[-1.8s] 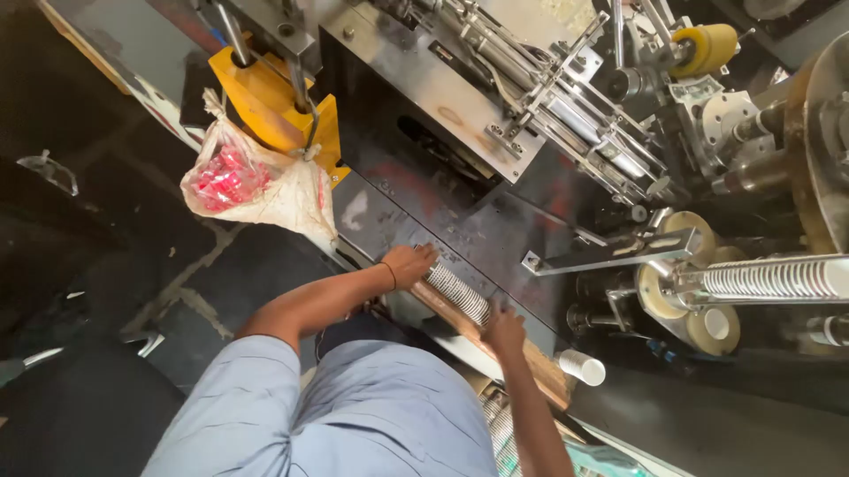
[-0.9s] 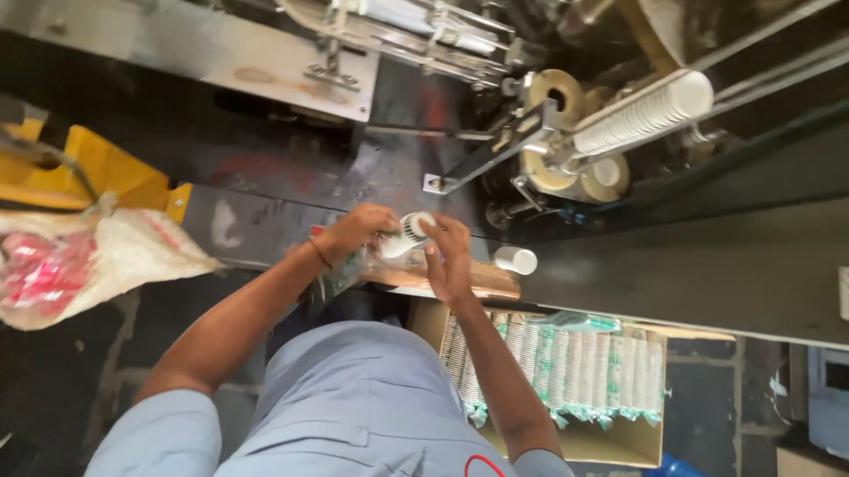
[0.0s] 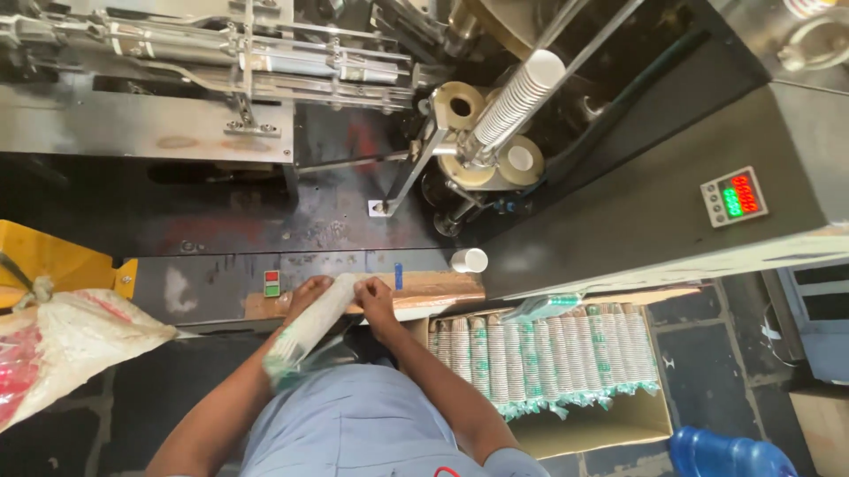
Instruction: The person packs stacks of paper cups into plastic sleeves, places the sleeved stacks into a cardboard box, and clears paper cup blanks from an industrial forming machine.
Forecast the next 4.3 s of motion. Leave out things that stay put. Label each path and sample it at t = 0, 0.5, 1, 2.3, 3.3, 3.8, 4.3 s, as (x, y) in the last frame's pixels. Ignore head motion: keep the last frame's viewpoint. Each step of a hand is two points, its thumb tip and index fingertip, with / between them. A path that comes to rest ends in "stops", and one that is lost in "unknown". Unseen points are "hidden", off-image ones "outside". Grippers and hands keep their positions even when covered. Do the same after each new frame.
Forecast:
long stack of paper cups: (318, 318) (452, 322) (432, 464) outside (721, 417) (644, 340) (646, 344)
clear plastic sleeve with green print: (308, 331) (462, 315) (436, 448) outside (718, 420) (645, 343) (646, 344)
left hand: (332, 277)/(337, 277) (415, 382)/(421, 334) (431, 399)/(427, 384) outside (690, 459)/(693, 440) outside outside
right hand: (357, 283)/(357, 289) (523, 250)/(522, 249) (445, 440)/(450, 440) outside (667, 415)/(652, 415) (630, 360)/(636, 344) (604, 360)/(603, 349)

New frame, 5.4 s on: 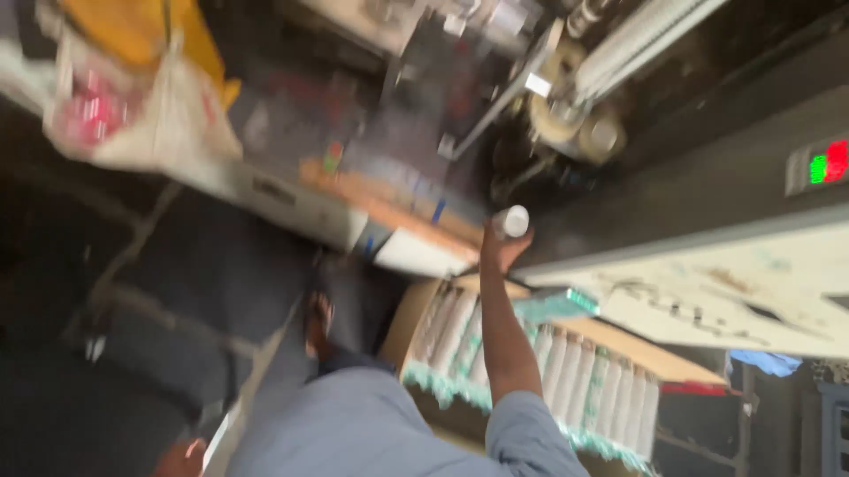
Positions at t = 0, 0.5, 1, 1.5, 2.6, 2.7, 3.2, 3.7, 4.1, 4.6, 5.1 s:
short stack of paper cups: (512, 223) (329, 109) (299, 53) (389, 50) hidden hidden hidden hidden hidden hidden hidden
long stack of paper cups: (637, 42) (637, 42) (732, 51) outside (409, 205) (411, 201) (392, 194) (382, 187) (378, 191) (388, 188) (381, 189)
short stack of paper cups: hidden hidden hidden hidden hidden hidden (444, 229) (477, 222) (479, 221) (486, 215) (489, 211)
left hand: (208, 430)/(205, 422) (342, 220)/(353, 170) (310, 165)/(322, 140) (394, 174)/(402, 140) (367, 193)/(378, 169) (364, 194)/(378, 172) (424, 222)/(435, 199) (422, 223)/(435, 204) (420, 223)/(428, 202) (391, 207)/(413, 190) (330, 177)/(346, 153)
right hand: (488, 216)/(532, 223) (376, 201)/(420, 168) (634, 82)/(689, 68) outside (465, 242)/(473, 238) (466, 224)/(471, 223) (431, 212)/(452, 219) (473, 224)/(490, 207) (423, 226)/(424, 224) (478, 217)/(487, 215) (514, 321)/(514, 328)

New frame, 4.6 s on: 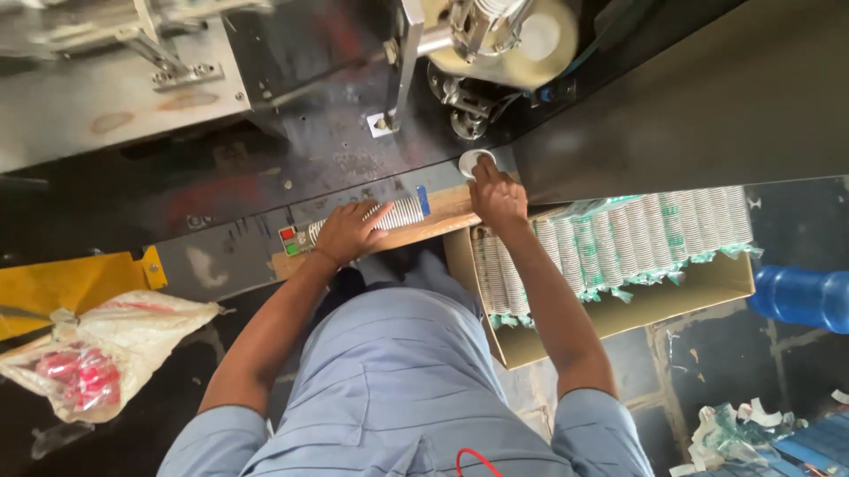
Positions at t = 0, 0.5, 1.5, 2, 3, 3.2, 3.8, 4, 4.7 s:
clear plastic sleeve with green print: hidden (590, 206) (763, 281) (503, 323) (391, 269) (357, 288) (277, 273) (302, 235) (369, 237)
left hand: (385, 234)/(390, 201) (314, 268)/(308, 245) (589, 227)/(591, 211) (533, 318)/(529, 291) (382, 252)/(385, 247) (351, 250)/(348, 239) (319, 240)/(313, 221) (324, 247)/(314, 213) (358, 191)/(364, 196)
right hand: (471, 182)/(478, 172) (566, 228)/(570, 231) (822, 338)/(831, 323) (517, 309)/(517, 297) (400, 282)/(396, 281) (365, 313)/(361, 318) (409, 219)/(393, 193) (395, 230)/(388, 197) (384, 212)/(386, 215)

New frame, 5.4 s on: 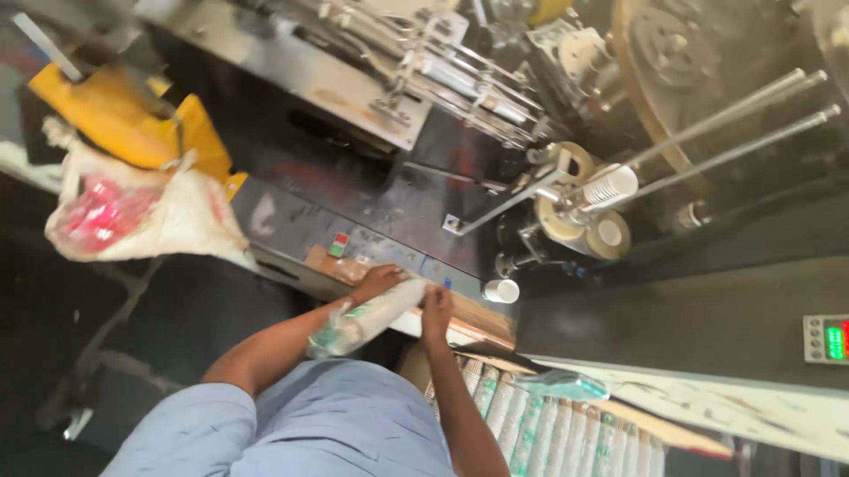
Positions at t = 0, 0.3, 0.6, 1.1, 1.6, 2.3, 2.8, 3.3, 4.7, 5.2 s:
long stack of paper cups: (378, 314) (469, 332) (408, 360) (375, 378) (389, 390) (405, 403) (411, 419) (408, 418) (446, 408) (441, 405)
clear plastic sleeve with green print: (361, 322) (461, 342) (417, 363) (386, 370) (380, 360) (401, 387) (410, 410) (412, 418) (447, 408) (442, 405)
left hand: (401, 285)/(405, 281) (420, 347)/(442, 312) (411, 395)/(416, 330) (401, 368)/(408, 353) (366, 353)/(367, 344) (377, 347)/(380, 352) (372, 365)/(371, 370) (385, 416)/(398, 403) (425, 400)/(454, 400) (427, 388)/(444, 387)
right hand: (432, 289)/(428, 293) (557, 273)/(555, 274) (427, 361)/(430, 363) (403, 380)/(408, 377) (390, 391)/(383, 408) (370, 368)/(380, 358) (382, 379)/(387, 379) (392, 412)/(428, 411) (423, 454)/(421, 459) (424, 441)/(425, 467)

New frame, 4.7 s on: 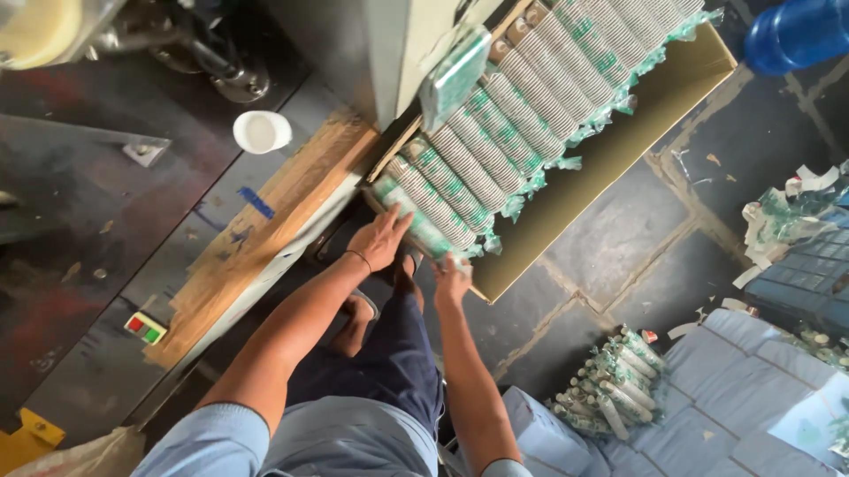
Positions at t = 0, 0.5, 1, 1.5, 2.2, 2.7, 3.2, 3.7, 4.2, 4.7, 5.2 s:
left hand: (393, 242)/(408, 211) (387, 229)/(396, 206) (386, 212)/(383, 183) (400, 221)/(394, 195) (501, 286)/(490, 284) (653, 157)/(643, 156) (722, 35)/(704, 32) outside outside outside outside
right hand: (451, 253)/(456, 253) (436, 254)/(461, 259) (476, 342)/(489, 343) (564, 382)/(573, 378) (696, 348)/(701, 342) (790, 261)/(789, 263) unknown

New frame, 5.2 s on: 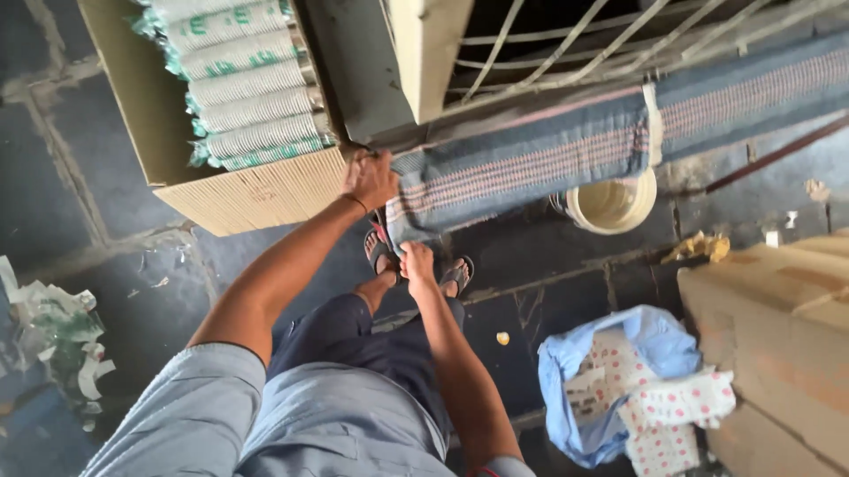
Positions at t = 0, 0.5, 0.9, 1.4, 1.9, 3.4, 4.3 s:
blue striped cloth: (517, 166) (515, 172) (481, 192) (481, 192) (481, 192) (481, 192) hidden
bunch of white paper cup blanks: hidden (389, 204) (400, 222) (401, 211) (385, 201) (267, 367) outside
left hand: (390, 173)/(385, 169) (407, 238)/(398, 228) (421, 253)/(425, 252) (402, 261)/(386, 255) (407, 214)/(347, 206) (244, 391)/(238, 364) outside
right hand: (404, 241)/(404, 246) (433, 230)/(439, 224) (382, 190)/(368, 172) (371, 187)/(366, 164) (377, 187)/(362, 179) (317, 303)/(315, 285) outside

